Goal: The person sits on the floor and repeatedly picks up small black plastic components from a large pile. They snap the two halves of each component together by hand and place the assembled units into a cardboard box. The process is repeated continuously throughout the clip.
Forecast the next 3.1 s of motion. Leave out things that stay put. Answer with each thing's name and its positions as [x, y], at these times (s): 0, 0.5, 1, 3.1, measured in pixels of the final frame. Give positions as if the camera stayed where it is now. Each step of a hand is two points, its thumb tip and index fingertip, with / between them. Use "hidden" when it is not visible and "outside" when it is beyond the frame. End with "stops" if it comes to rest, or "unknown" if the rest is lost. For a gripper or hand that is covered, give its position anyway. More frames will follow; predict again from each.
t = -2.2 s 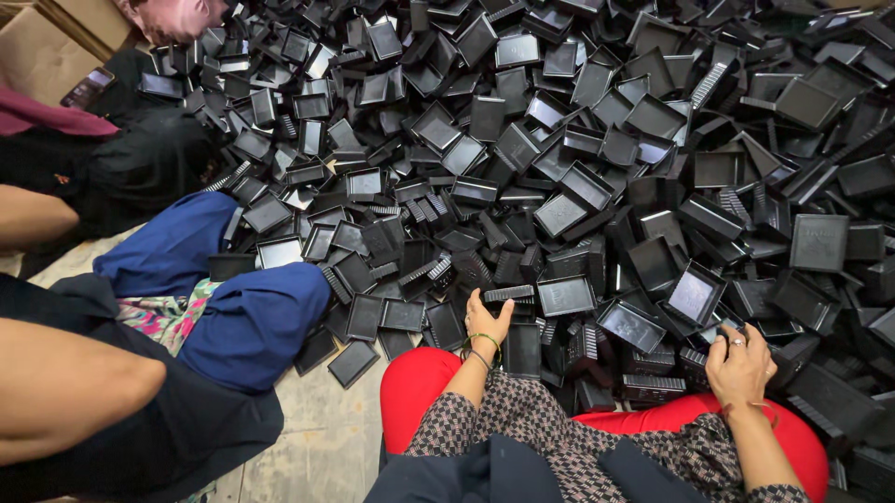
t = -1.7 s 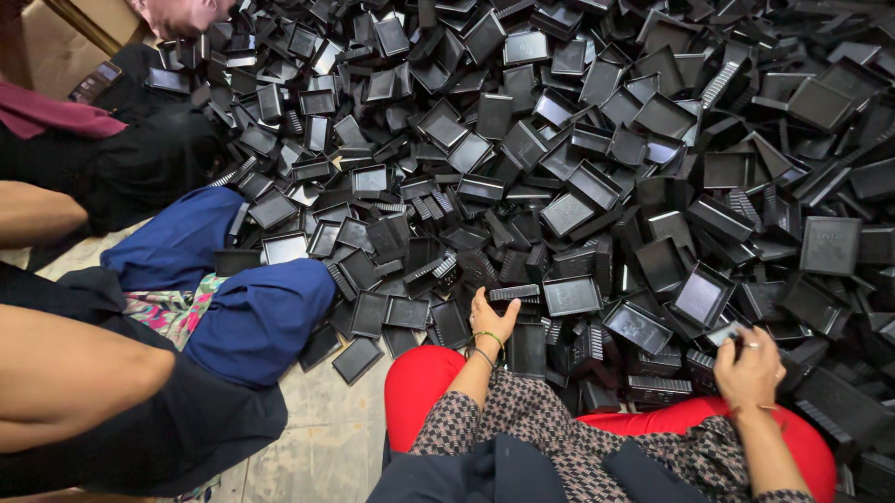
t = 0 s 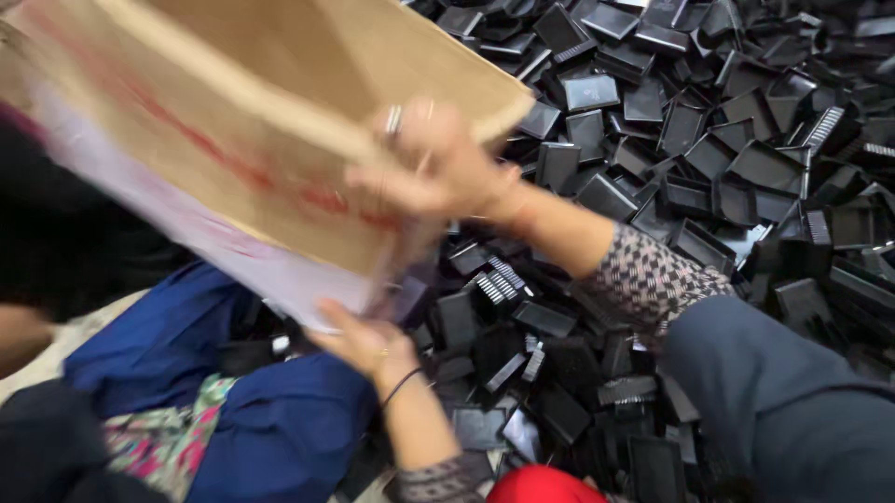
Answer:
cardboard box: [273, 133] [387, 93] [451, 80] [582, 177]
right hand: [360, 176]/[379, 149] [453, 29]/[431, 41] [526, 92]/[510, 97] [673, 257]/[643, 247]

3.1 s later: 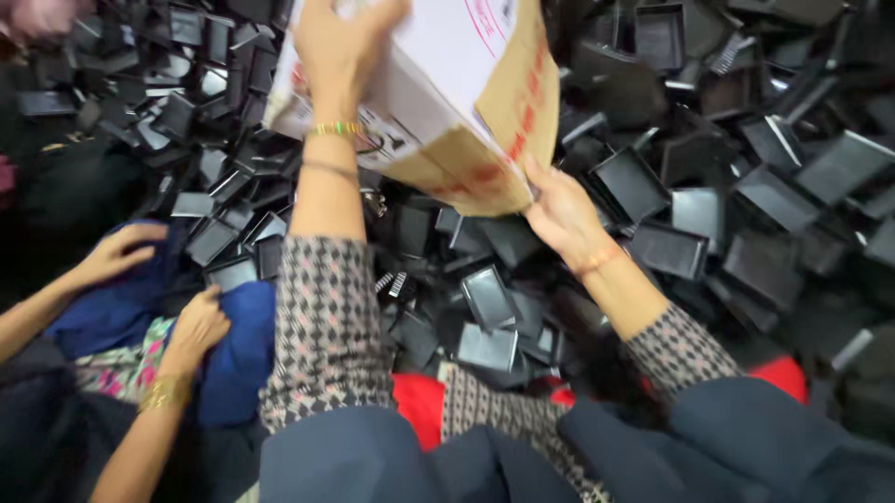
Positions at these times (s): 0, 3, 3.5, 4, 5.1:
cardboard box: [420, 91] [412, 4] [479, 131] [644, 285] [435, 85]
left hand: [401, 2]/outside outside [466, 34]/[427, 21] outside outside
right hand: [528, 157]/[507, 150] [491, 35]/[473, 37] [592, 198]/[566, 190] outside [534, 122]/[514, 115]

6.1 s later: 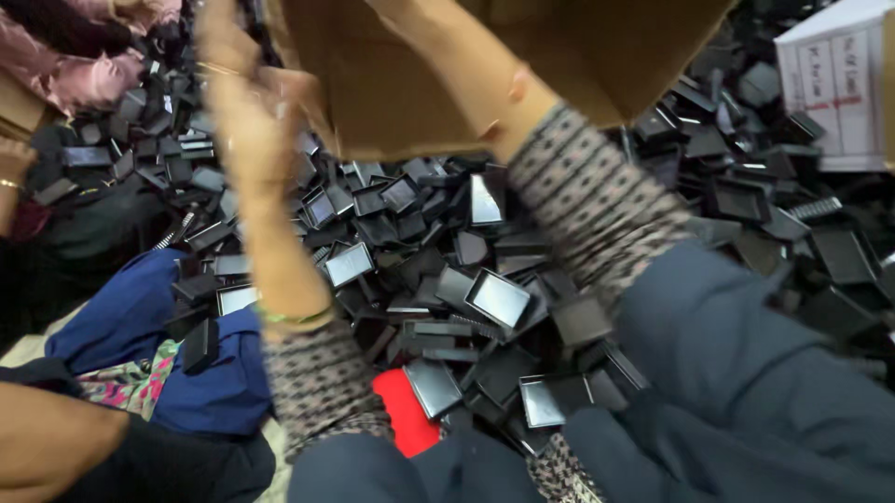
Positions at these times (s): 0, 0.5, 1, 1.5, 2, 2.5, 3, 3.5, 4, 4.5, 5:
cardboard box: [489, 63] [478, 80] [441, 103] [417, 107] [405, 105] [401, 142] [401, 178] stops
black ribbed plastic case half: hidden hidden hidden hidden hidden hidden [517, 387] [464, 400] [482, 421] [533, 350] [508, 361]
black plastic case half: hidden hidden hidden hidden hidden hidden hidden hidden [551, 287] [562, 355] [561, 365]
left hand: [312, 82]/[225, 32] [458, 190]/[461, 138] [374, 180]/[375, 176] [349, 170]/[350, 177] [365, 181]/[367, 167] [404, 195]/[396, 167] [514, 391]/[505, 327] [434, 376]/[443, 360] [481, 388]/[474, 372] [561, 379]/[546, 337] [533, 396]/[527, 356]

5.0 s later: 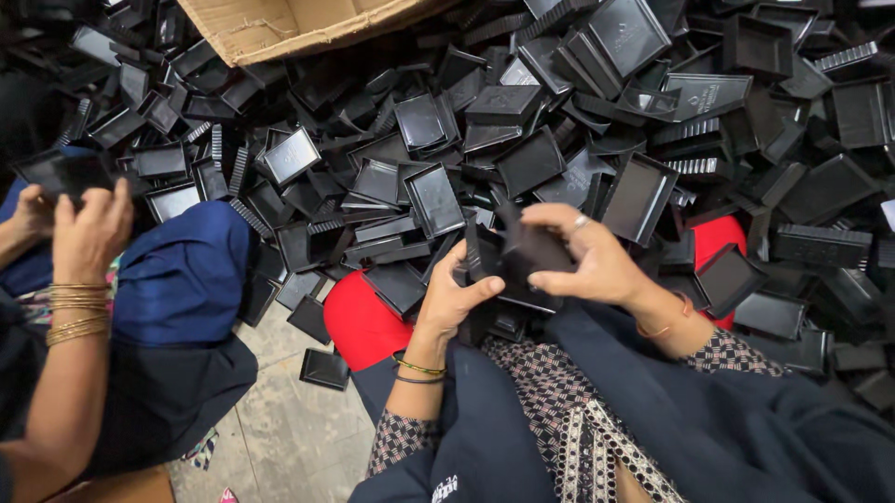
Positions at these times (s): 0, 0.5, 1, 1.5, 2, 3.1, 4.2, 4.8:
cardboard box: [315, 21] [315, 21] [315, 21] [315, 21] [315, 21] [315, 21] [300, 29] outside
black ribbed plastic case half: [478, 251] [486, 250] [483, 255] [486, 247] [488, 248] [472, 237] [356, 476] [396, 233]
black plastic case half: [534, 253] [524, 257] [522, 258] [521, 246] [527, 249] [507, 249] hidden hidden
left hand: [505, 286]/[499, 245] [518, 280]/[504, 241] [516, 283]/[500, 238] [523, 285]/[496, 227] [528, 289]/[500, 230] [485, 252]/[481, 223] [323, 459]/[315, 461] [369, 206]/[368, 190]
right hand: [536, 284]/[527, 224] [522, 300]/[512, 241] [520, 296]/[508, 245] [533, 285]/[521, 235] [540, 292]/[526, 244] [509, 288]/[493, 232] [433, 12]/outside [419, 135]/[407, 112]

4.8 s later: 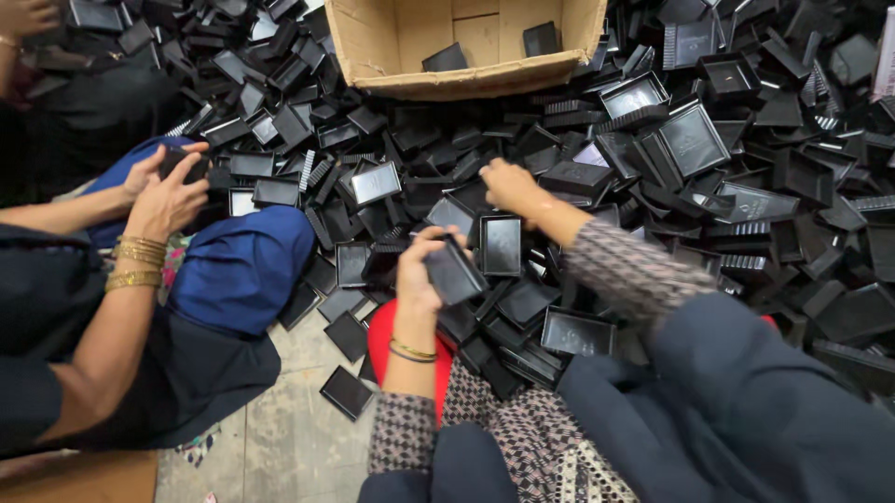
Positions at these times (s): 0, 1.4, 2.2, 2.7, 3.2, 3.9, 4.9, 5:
black ribbed plastic case half: [453, 270] [516, 272] hidden hidden hidden hidden hidden hidden
black plastic case half: [576, 177] [576, 177] [579, 173] [465, 271] [523, 262] [513, 282] hidden hidden
black plastic case half: [593, 233] [593, 233] [593, 233] [574, 243] [553, 273] [550, 292] hidden hidden
left hand: [436, 241]/[438, 227] [528, 269]/[513, 226] [473, 252]/[474, 243] [459, 254]/[443, 227] [523, 265]/[526, 258] [532, 274]/[510, 236] [454, 271]/[447, 253] [432, 290]/[430, 278]
right hand: [487, 192]/[480, 171] [541, 290]/[527, 271] [575, 196]/[592, 162] [573, 267]/[571, 249] [563, 280]/[573, 241] [543, 314]/[547, 269] [541, 133]/[550, 132] [539, 293]/[560, 273]

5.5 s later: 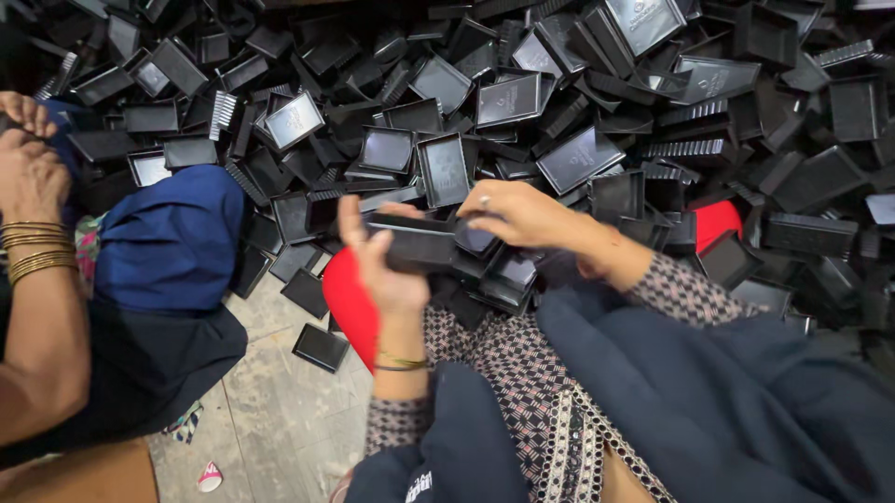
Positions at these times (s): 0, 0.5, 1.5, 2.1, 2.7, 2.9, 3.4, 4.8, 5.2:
black plastic case half: [413, 242] [416, 261] [475, 176] hidden hidden hidden hidden hidden hidden
black plastic case half: hidden [476, 230] [498, 208] hidden hidden hidden hidden hidden hidden
black plastic case half: hidden hidden hidden hidden [514, 111] [432, 210] [416, 244] [463, 175] [456, 204]
black ribbed plastic case half: hidden hidden hidden hidden hidden hidden [460, 174] [481, 162] [464, 194]
left hand: [386, 241]/[353, 197] [395, 222]/[395, 208] [491, 184]/[467, 148] [402, 187]/[404, 169] [431, 192]/[425, 171] [416, 194]/[394, 158] [398, 206]/[390, 201] [407, 165]/[448, 140] [396, 173]/[439, 161]
right hand: [474, 231]/[468, 219] [499, 245]/[492, 235] [502, 228]/[502, 175] unknown

